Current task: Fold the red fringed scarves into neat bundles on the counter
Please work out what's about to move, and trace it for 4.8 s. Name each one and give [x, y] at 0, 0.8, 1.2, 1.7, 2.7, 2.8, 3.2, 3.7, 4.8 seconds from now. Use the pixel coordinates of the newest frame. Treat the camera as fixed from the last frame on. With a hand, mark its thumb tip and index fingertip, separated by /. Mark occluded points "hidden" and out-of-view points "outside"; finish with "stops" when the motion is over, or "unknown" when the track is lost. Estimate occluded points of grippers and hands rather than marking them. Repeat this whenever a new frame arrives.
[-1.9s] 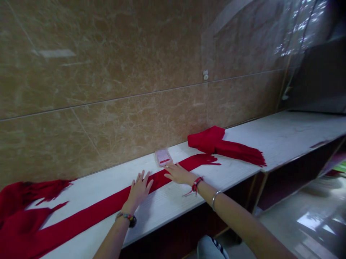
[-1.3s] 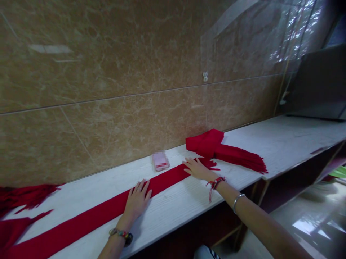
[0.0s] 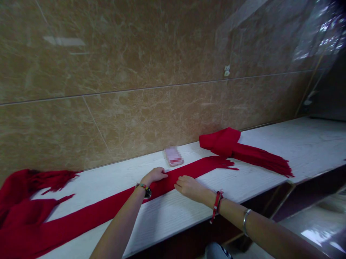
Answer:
red fringed scarf: [111, 206] [109, 207] [107, 208] [108, 209] [114, 206] [116, 204] [114, 205] [114, 205] [104, 210]
left hand: [166, 176]/[165, 177] [167, 174]/[168, 174] [163, 183]/[164, 173] [159, 188]/[161, 179] [157, 189]/[155, 178] [157, 189]/[155, 178] [157, 189]/[155, 178] [157, 189]/[156, 179] [163, 176]/[160, 179]
right hand: [179, 188]/[178, 188] [173, 188]/[171, 189] [176, 190]/[173, 189] [170, 191]/[165, 182] [201, 172]/[197, 165] [203, 169]/[199, 162] [174, 183]/[169, 175] [205, 166]/[201, 160] [167, 192]/[167, 193]

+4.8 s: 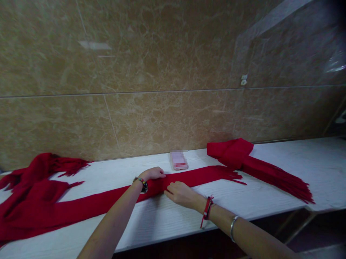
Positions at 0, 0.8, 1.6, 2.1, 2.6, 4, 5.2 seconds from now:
red fringed scarf: [108, 200] [114, 192] [150, 187] [152, 188] [149, 190] [143, 193] [142, 194]
left hand: [166, 178]/[163, 181] [174, 158]/[175, 157] [209, 161]/[210, 160] [209, 165]/[210, 160] [186, 182]/[192, 177] [192, 188]/[194, 179] [191, 185]/[191, 178]
right hand: [169, 195]/[169, 195] [182, 174]/[177, 171] [223, 173]/[215, 166] [223, 175]/[216, 169] unknown

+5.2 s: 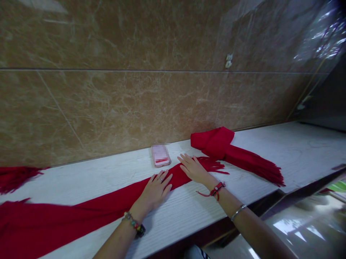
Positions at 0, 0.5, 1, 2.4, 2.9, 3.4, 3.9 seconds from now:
red fringed scarf: [111, 206] [109, 207] [106, 208] [72, 222] [73, 223] [72, 224] [83, 218]
left hand: [172, 186]/[173, 176] [172, 189]/[173, 176] [172, 189]/[173, 177] [139, 201]/[140, 193] [135, 199]/[147, 190] [135, 197]/[143, 192] [145, 194]/[148, 192]

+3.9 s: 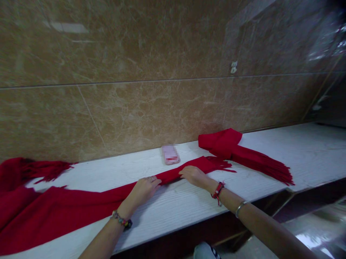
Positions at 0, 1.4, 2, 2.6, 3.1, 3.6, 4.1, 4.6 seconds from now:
red fringed scarf: [111, 200] [108, 202] [101, 205] [99, 204] [91, 201] [94, 205] [83, 209] [95, 208]
left hand: [159, 185]/[161, 184] [162, 187]/[162, 185] [161, 190]/[165, 184] [143, 198]/[145, 184] [113, 208]/[121, 206] [113, 214]/[120, 212] [125, 201]/[125, 205] [141, 202]/[144, 189]
right hand: [181, 177]/[179, 176] [170, 182]/[169, 184] [173, 188]/[171, 189] [173, 188]/[168, 187] [169, 190]/[163, 189] [160, 194]/[156, 193] [154, 200]/[148, 198] [153, 203]/[148, 198]

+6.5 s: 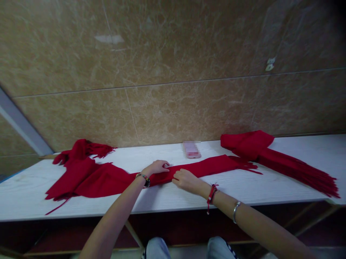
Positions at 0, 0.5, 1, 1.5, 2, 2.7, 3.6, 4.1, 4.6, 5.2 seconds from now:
red fringed scarf: [132, 179] [149, 176] [146, 161] [164, 167] [169, 166] [155, 169] [153, 172] [156, 172] [158, 172] [159, 172]
left hand: [168, 171]/[170, 167] [172, 161]/[171, 161] [205, 137]/[204, 136] [227, 148]/[227, 147] [219, 161]/[218, 152] [187, 170]/[194, 168] [202, 167]/[207, 167] [196, 166]/[202, 166] [203, 171]/[207, 167] [202, 172]/[208, 172]
right hand: [175, 182]/[176, 183] [177, 173]/[175, 174] [214, 149]/[210, 149] [239, 159]/[232, 153] [238, 159]/[230, 157] [232, 159]/[226, 159] [231, 161]/[225, 161] [236, 165]/[226, 161] [236, 163]/[228, 159] [239, 165]/[230, 161]

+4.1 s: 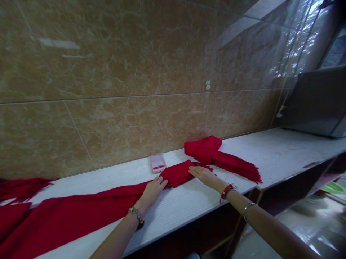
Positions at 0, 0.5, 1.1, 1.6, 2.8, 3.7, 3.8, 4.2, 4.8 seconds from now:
red fringed scarf: [111, 205] [114, 205] [115, 204] [116, 204] [123, 202] [121, 204] [120, 203] [131, 203] [108, 211]
left hand: [160, 185]/[167, 182] [167, 188]/[171, 182] [166, 190]/[173, 188] [166, 185]/[170, 187] [175, 194]/[174, 181] [165, 192]/[162, 181] [165, 191]/[162, 180] [139, 188]/[140, 184] [99, 205]/[101, 201]
right hand: [197, 173]/[189, 171] [197, 171]/[190, 169] [199, 173]/[192, 171] [195, 174]/[190, 172] [174, 175]/[172, 168] [178, 169]/[177, 162] [174, 169]/[173, 161] [165, 178]/[162, 167] [167, 178]/[165, 167]

